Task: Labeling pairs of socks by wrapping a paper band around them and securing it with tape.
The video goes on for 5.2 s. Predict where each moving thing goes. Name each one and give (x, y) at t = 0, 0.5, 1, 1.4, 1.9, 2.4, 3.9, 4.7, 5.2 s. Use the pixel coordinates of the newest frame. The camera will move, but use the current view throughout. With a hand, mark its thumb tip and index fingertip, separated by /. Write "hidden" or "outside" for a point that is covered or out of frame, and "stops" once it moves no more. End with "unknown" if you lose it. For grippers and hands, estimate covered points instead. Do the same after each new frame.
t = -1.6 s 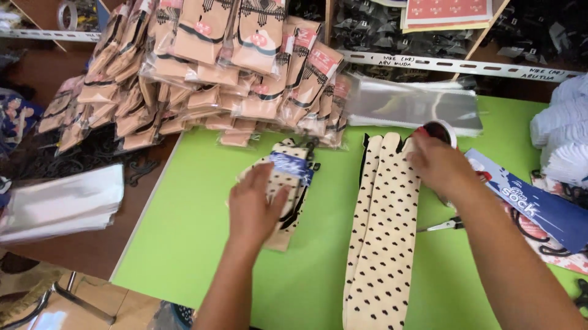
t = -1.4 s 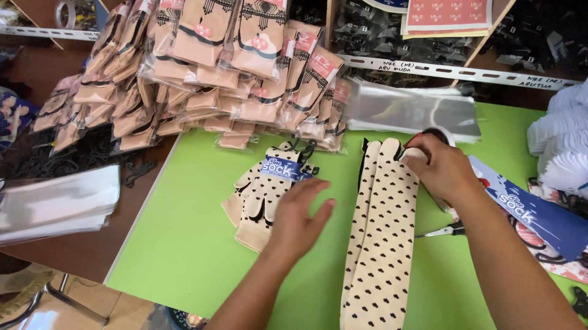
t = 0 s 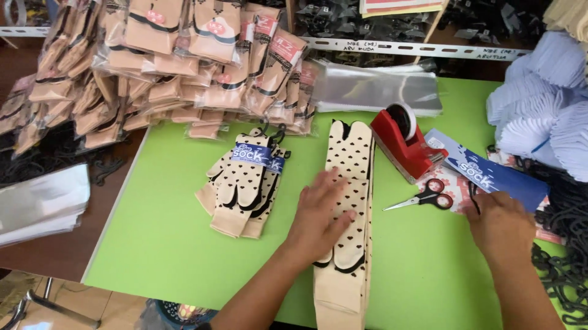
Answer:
cream heart-patterned sock pair: (342, 225) (345, 225) (342, 230) (354, 232) (369, 239) (348, 228) (345, 223) (348, 224) (355, 210)
blue paper sock band: hidden hidden hidden hidden hidden hidden (417, 210) (351, 201) (352, 187)
blue paper sock band: hidden hidden hidden hidden hidden hidden (421, 224) (457, 218) (457, 218)
black plastic hanger hook: (474, 195) (468, 203) (464, 214) (395, 187) (372, 190) (350, 170) (350, 170) (350, 170) (350, 212)
left hand: (350, 211)/(345, 181) (342, 190)/(330, 187) (335, 201)/(329, 199) (363, 206)/(344, 211) (367, 204)/(357, 212) (355, 215)/(359, 188) (312, 219)/(311, 200) (330, 205)/(325, 199) (337, 205)/(338, 175)
right hand: (467, 207)/(478, 197) (466, 211)/(479, 206) (465, 227)/(477, 231) (418, 191)/(404, 183) (396, 193)/(376, 186) (333, 274)/(339, 272) (440, 212)/(433, 210) (368, 209)/(371, 194) (391, 214)/(384, 201)

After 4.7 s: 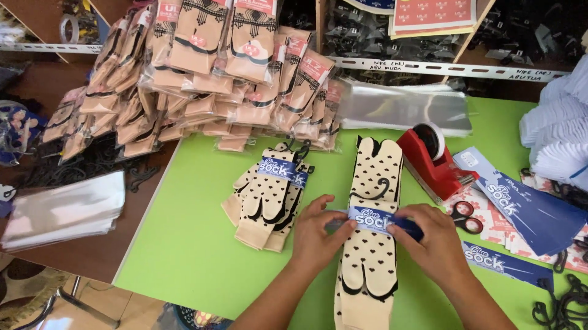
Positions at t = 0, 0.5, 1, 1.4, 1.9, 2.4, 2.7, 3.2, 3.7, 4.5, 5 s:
cream heart-patterned sock pair: (370, 246) (381, 234) (374, 214) (373, 208) (372, 207) (372, 207) (371, 204) (385, 208) (278, 190) (273, 197) (273, 197)
cream heart-patterned sock pair: hidden hidden hidden hidden hidden hidden hidden (367, 252) (369, 227) stops
red and black scissors: (458, 217) (458, 217) (458, 217) (458, 217) (458, 217) (453, 219) (438, 219) stops
blue paper sock band: (373, 221) (376, 209) (367, 241) (367, 233) (371, 241) (371, 240) (371, 245) (359, 210) (285, 169) stops
black plastic hanger hook: (373, 191) (372, 233) (371, 280) (367, 276) (366, 277) (366, 278) (370, 281) (327, 205) (292, 143) stops
left hand: (352, 224)/(347, 217) (362, 227)/(363, 197) (348, 253)/(361, 241) (354, 245)/(359, 221) (365, 251)/(369, 234) (363, 250)/(369, 230) (365, 254)/(373, 233) (325, 205)/(347, 198) (297, 198)/(289, 172) (366, 212)/(358, 186) (356, 228)/(354, 197)
right hand: (391, 231)/(395, 215) (416, 239)/(410, 226) (426, 256)/(407, 248) (384, 256)/(377, 235) (456, 173)/(459, 170) (467, 204)/(463, 201) (378, 236)/(377, 193) (405, 218)/(393, 202) (384, 150)/(381, 140) (391, 147)/(384, 137) (389, 150)/(386, 142)

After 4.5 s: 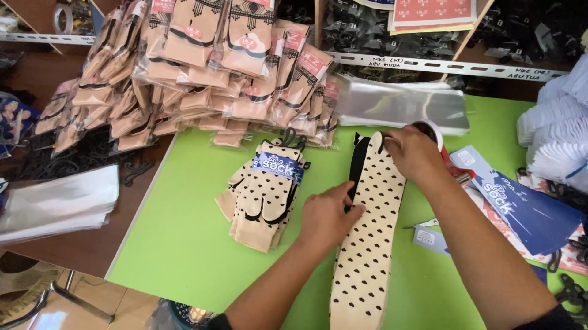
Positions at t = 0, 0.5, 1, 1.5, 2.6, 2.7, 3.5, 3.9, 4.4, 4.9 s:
cream heart-patterned sock pair: (370, 229) (367, 227) (380, 216) (362, 240) (379, 232) stops
black plastic hanger hook: hidden hidden hidden hidden hidden hidden hidden hidden (436, 228) (439, 249)
black plastic hanger hook: hidden hidden hidden hidden (446, 251) (470, 249) (457, 233) (453, 235) (455, 244) (438, 247)
black plastic hanger hook: hidden hidden hidden hidden hidden hidden (473, 247) (444, 262) (409, 288) (409, 288)
left hand: (362, 210)/(354, 185) (352, 227)/(349, 195) (389, 247)/(393, 229) (339, 199)/(353, 186) (435, 255)/(440, 207) (432, 250)/(438, 218) (434, 235)/(438, 230) (432, 221)/(432, 229) (429, 219)/(431, 222) (429, 231)/(440, 236)
right hand: (388, 145)/(381, 135) (386, 148)/(383, 140) (414, 129)/(409, 107) (369, 297)/(356, 285) (461, 247)/(455, 238) (490, 240)/(491, 232) (476, 246)/(482, 234) (451, 262)/(459, 230) (461, 253)/(456, 233) (444, 240)/(422, 239)

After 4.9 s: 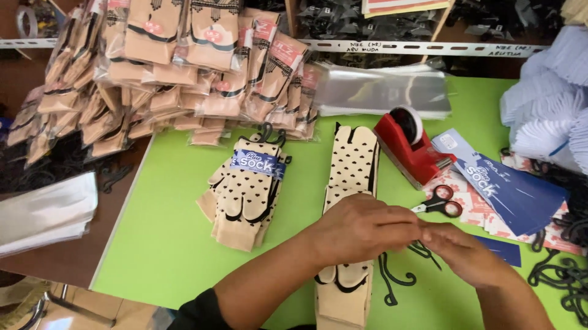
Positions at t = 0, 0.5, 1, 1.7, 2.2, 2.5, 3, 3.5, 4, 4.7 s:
cream heart-patterned sock pair: (347, 238) (347, 242) (352, 255) (350, 243) (350, 246) (348, 246) (348, 246) (349, 249) (347, 208) (346, 199)
blue paper sock band: (496, 251) (496, 251) (496, 251) (496, 251) (435, 235) (427, 240) (348, 220) (351, 224) (343, 238) (344, 229)
black plastic hanger hook: (418, 240) (389, 181) (357, 202) (355, 187) (355, 187) (355, 187) (355, 187) (361, 192) (345, 279) (346, 270)
left hand: (406, 224)/(416, 229) (350, 199)/(336, 190) (368, 217)/(356, 209) (348, 250)/(357, 234) (328, 275)/(323, 271) (344, 289)/(344, 236) (321, 218)/(328, 213) (338, 226)/(332, 199) (326, 244)/(339, 239) (335, 242)/(337, 216)
right hand: (425, 230)/(404, 230) (394, 188)/(382, 185) (376, 203)/(364, 205) (399, 269)/(396, 269) (458, 245)/(458, 237) (451, 267)/(446, 239) (385, 229)/(375, 218) (378, 227)/(375, 210) (388, 256)/(373, 245) (361, 254)/(352, 226)

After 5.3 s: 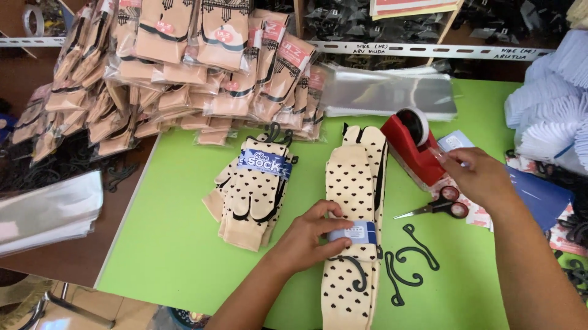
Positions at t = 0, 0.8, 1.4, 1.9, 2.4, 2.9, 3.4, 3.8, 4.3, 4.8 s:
cream heart-patterned sock pair: (352, 200) (349, 197) (318, 203) (261, 192) (263, 196) stops
cream heart-patterned sock pair: hidden hidden (354, 246) (353, 216) (352, 235) (353, 240) (352, 231) (356, 206) (355, 207) (369, 209)
blue paper sock band: (354, 232) (351, 233) (321, 177) (269, 166) stops
black plastic hanger hook: (354, 271) (355, 271) (309, 197) (277, 145) stops
left hand: (346, 244)/(353, 224) (347, 245)/(352, 223) (299, 200)/(296, 175) (286, 191)/(267, 158) (326, 199)/(339, 191) (336, 223)/(349, 207) (330, 197)/(335, 191) (341, 197)/(342, 196) (347, 191)/(346, 191) (352, 239)/(346, 236)
right hand: (445, 160)/(443, 159) (368, 232)/(358, 194) (379, 172)/(368, 149) (377, 139)/(371, 125) (352, 282)/(345, 277) (419, 258)/(416, 250) (377, 219)/(366, 209) (375, 115)/(370, 108) (385, 122)/(377, 112) (397, 112)/(396, 98)

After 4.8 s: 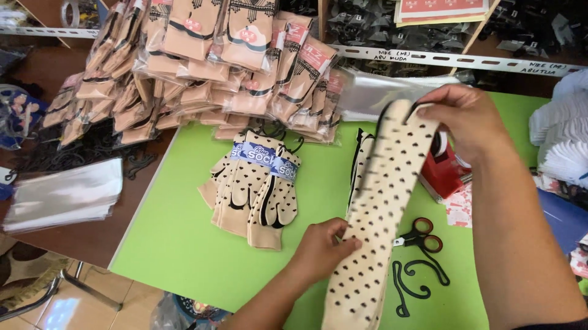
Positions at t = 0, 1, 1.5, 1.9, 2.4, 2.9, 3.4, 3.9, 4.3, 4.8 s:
cream heart-patterned sock pair: (379, 215) (357, 246) (353, 247) (353, 247) (366, 261) (366, 251) (364, 252) stops
blue paper sock band: hidden hidden hidden (503, 197) (503, 197) (503, 197) (521, 193) (521, 192) (367, 227) (365, 227)
black plastic hanger hook: (433, 265) (429, 263) (448, 253) (413, 222) (381, 204) (372, 196) stops
left hand: (360, 244)/(354, 241) (378, 246)/(382, 214) (397, 259)/(411, 235) (387, 226)/(379, 217) (389, 236)/(375, 225) (365, 218)/(353, 198) (375, 263)/(374, 220) (343, 253)/(348, 220) (328, 225)/(318, 189) (352, 230)/(346, 219)
right hand: (415, 121)/(414, 107) (393, 290)/(389, 278) (460, 272)/(453, 261) (419, 225)/(407, 223) (387, 213)/(379, 205) (505, 181)/(508, 170) (535, 190)/(537, 178) (535, 209)/(531, 213) (408, 235)/(401, 223) (387, 235)/(390, 204)

